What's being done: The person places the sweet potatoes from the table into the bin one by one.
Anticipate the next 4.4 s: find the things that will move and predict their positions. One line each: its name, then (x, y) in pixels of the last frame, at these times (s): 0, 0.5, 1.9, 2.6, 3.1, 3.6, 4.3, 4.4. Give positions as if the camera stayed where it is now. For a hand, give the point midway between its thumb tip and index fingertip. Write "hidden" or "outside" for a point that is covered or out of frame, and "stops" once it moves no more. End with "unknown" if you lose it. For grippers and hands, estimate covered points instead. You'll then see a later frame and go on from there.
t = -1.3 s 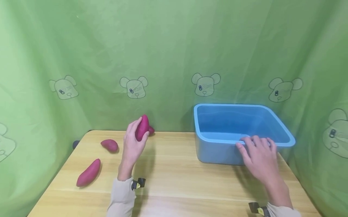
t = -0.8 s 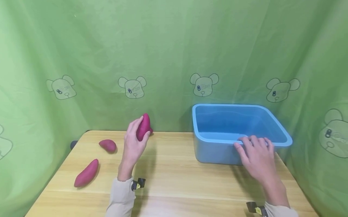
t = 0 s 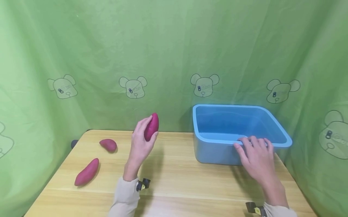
long magenta sweet potato: (151, 127) (157, 128) (170, 127) (178, 127) (184, 127) (191, 127) (199, 126) (200, 126)
left hand: (163, 124) (170, 125) (182, 124) (190, 125) (196, 125) (203, 125) (210, 125) (211, 125)

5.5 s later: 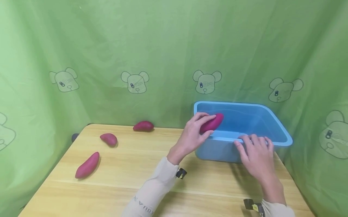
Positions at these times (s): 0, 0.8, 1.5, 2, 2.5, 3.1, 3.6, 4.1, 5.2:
long magenta sweet potato: (212, 123) (216, 125) (218, 127) hidden hidden (208, 135) stops
left hand: (223, 123) (226, 124) (229, 126) (228, 127) (225, 127) (215, 125) (202, 123) (190, 124) (177, 124)

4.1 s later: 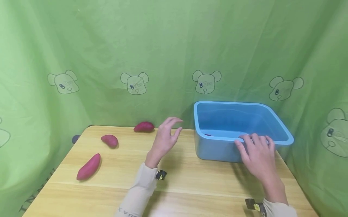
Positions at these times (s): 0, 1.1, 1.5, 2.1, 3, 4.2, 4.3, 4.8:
left hand: (190, 124) (178, 124) (174, 123) (169, 122) (161, 123) (157, 128) stops

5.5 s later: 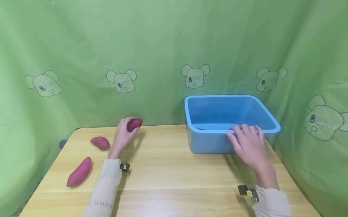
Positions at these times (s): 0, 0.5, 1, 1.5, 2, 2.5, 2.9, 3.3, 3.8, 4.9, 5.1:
plump dark purple sweet potato: (134, 125) (133, 124) (131, 125) (130, 124) (132, 122) (134, 121) (135, 120) (140, 120) (145, 118) (155, 116) (157, 116)
left hand: (146, 123) (145, 122) (143, 122) (141, 120) (144, 118) (145, 118) (147, 117) (151, 117) (155, 115) (166, 112) (168, 112)

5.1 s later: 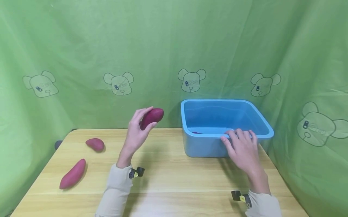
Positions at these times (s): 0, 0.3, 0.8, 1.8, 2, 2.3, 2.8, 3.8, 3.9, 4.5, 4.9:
plump dark purple sweet potato: (152, 118) (154, 118) (159, 117) (172, 118) (174, 118) (177, 118) (183, 119) (193, 120) (194, 120) (200, 120) (203, 121)
left hand: (163, 115) (166, 114) (171, 114) (183, 116) (186, 116) (189, 116) (195, 116) (202, 117) (202, 117) (209, 118) (211, 119)

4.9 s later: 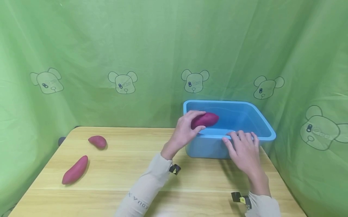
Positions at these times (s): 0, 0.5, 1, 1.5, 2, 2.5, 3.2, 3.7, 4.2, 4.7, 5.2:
plump dark purple sweet potato: (205, 121) (207, 122) (207, 124) (205, 128) (203, 133) stops
left hand: (213, 119) (215, 121) (214, 122) (216, 124) (215, 126) (206, 124) (189, 124) (173, 123) (159, 121) (154, 121) (145, 121)

